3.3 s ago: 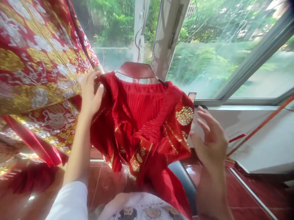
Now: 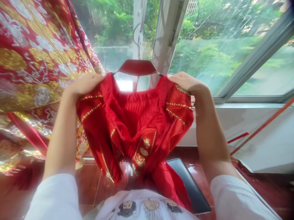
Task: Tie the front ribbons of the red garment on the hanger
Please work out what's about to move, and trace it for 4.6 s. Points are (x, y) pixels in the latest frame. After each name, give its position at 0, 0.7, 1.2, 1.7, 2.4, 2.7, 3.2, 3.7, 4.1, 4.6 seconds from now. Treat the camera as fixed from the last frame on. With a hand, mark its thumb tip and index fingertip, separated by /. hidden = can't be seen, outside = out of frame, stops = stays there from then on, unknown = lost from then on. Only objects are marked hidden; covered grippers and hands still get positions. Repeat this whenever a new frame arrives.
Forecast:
red garment with gold embroidery: (137, 127) (136, 126) (140, 121) (139, 120) (135, 123) (138, 126) (139, 126) (136, 126) (136, 126) (144, 123)
left hand: (105, 75)/(104, 86) (117, 121)/(116, 126) (131, 124)/(132, 125) (139, 134)/(137, 140) (117, 96)/(114, 98) (113, 78)/(109, 85) (107, 63)/(95, 77) (113, 60)/(112, 73) (148, 67)/(137, 49) (150, 68)/(139, 54)
right hand: (165, 76)/(173, 87) (152, 126)/(157, 138) (140, 127)/(142, 133) (146, 138)/(158, 144) (180, 103)/(177, 105) (171, 83)/(170, 87) (171, 70)/(173, 81) (169, 72)/(175, 82) (167, 73)/(173, 83) (185, 53)/(197, 66)

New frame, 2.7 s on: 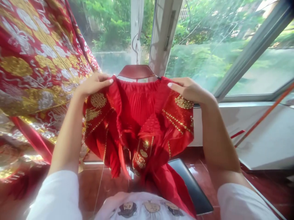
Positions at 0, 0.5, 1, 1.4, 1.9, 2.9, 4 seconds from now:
red garment with gold embroidery: (139, 125) (140, 125) (137, 125) (137, 126) (145, 123) (141, 125) (143, 126)
left hand: (114, 81)/(110, 88) (109, 68)/(98, 81) (115, 65)/(113, 77) (147, 70)/(135, 55) (149, 72)/(138, 59) (126, 78)/(123, 80) (121, 130)/(115, 126)
right hand: (167, 85)/(167, 89) (167, 73)/(170, 83) (166, 75)/(171, 84) (164, 76)/(170, 85) (179, 58)/(190, 69) unknown

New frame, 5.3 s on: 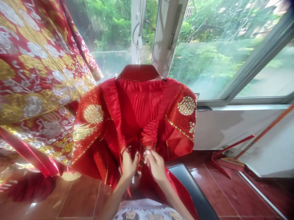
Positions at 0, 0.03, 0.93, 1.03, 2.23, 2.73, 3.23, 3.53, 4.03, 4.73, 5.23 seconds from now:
red garment with gold embroidery: (137, 131) (137, 131) (143, 134) (144, 132) (140, 135) (142, 134) (142, 133) (143, 133) (143, 133) (140, 134) (141, 132)
left hand: (136, 151)/(133, 147) (137, 150)/(132, 145) (135, 154)/(136, 155) (136, 155)/(138, 157) (141, 161)/(142, 157) (137, 164)/(139, 165) (139, 163)/(139, 162) (141, 161)/(141, 162) (140, 162)/(141, 163) (137, 159)/(137, 156) (141, 155)/(143, 159)
right hand: (147, 150)/(146, 161) (148, 150)/(147, 161) (139, 153)/(139, 156) (138, 153)/(138, 156) (140, 159)/(143, 158) (140, 164)/(141, 168) (138, 163)/(140, 167) (140, 161)/(143, 166) (138, 160)/(142, 169) (139, 155)/(140, 164) (139, 151)/(142, 159)

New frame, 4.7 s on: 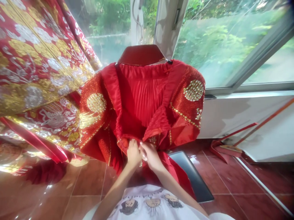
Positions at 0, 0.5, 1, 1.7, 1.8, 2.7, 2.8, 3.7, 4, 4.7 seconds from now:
left hand: (139, 147)/(139, 144) (142, 143)/(145, 146) (143, 140)/(143, 143) (138, 142)/(142, 145) (139, 142)/(142, 145) (133, 136)/(138, 134) (138, 134)/(141, 135) (133, 143)/(136, 151) (140, 149)/(145, 159) (132, 149)/(136, 145)
right hand: (140, 142)/(141, 150) (141, 138)/(144, 146) (141, 133)/(141, 142) (139, 128)/(138, 138) (140, 129)/(140, 141) (148, 131)/(147, 140) (147, 132)/(147, 141) (148, 137)/(146, 144) (141, 138)/(140, 146) (137, 142)/(134, 145)

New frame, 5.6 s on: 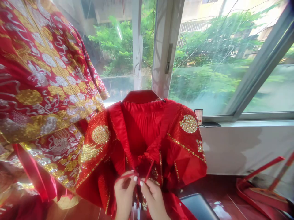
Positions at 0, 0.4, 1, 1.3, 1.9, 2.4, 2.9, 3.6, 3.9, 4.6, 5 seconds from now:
left hand: (136, 176)/(133, 173) (116, 183)/(117, 176) (113, 188)/(114, 179) (134, 182)/(133, 174) (146, 177)/(146, 181) (123, 162)/(123, 162) (148, 159)/(150, 162) (134, 151)/(132, 150) (130, 150)/(128, 150) (134, 149)/(135, 148) (151, 159)/(150, 160)
right hand: (140, 181)/(134, 184) (139, 183)/(133, 187) (143, 180)/(138, 183) (142, 180)/(137, 186) (146, 180)/(142, 178) (164, 161)/(161, 160) (151, 153)/(152, 152) (159, 147)/(172, 162) (165, 146)/(176, 161) (149, 158)/(145, 155) (152, 155)/(146, 149)

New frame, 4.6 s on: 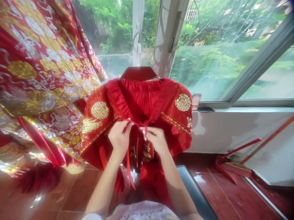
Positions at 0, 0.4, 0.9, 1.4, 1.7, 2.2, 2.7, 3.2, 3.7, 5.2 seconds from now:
left hand: (130, 124)/(131, 123) (144, 132)/(144, 134) (140, 133)/(142, 136) (134, 129)/(135, 131) (136, 126)/(137, 126) (135, 124)/(133, 121) (137, 128)/(133, 124) (137, 128)/(137, 125) (126, 119)/(127, 118) unknown
right hand: (143, 132)/(139, 130) (145, 130)/(141, 125) (146, 132)/(138, 130) (153, 130)/(151, 132) (153, 127)/(152, 127) (149, 129)/(152, 122) (148, 135)/(151, 132) (154, 130)/(155, 128) (166, 130)/(163, 127) (179, 81)/(187, 90)

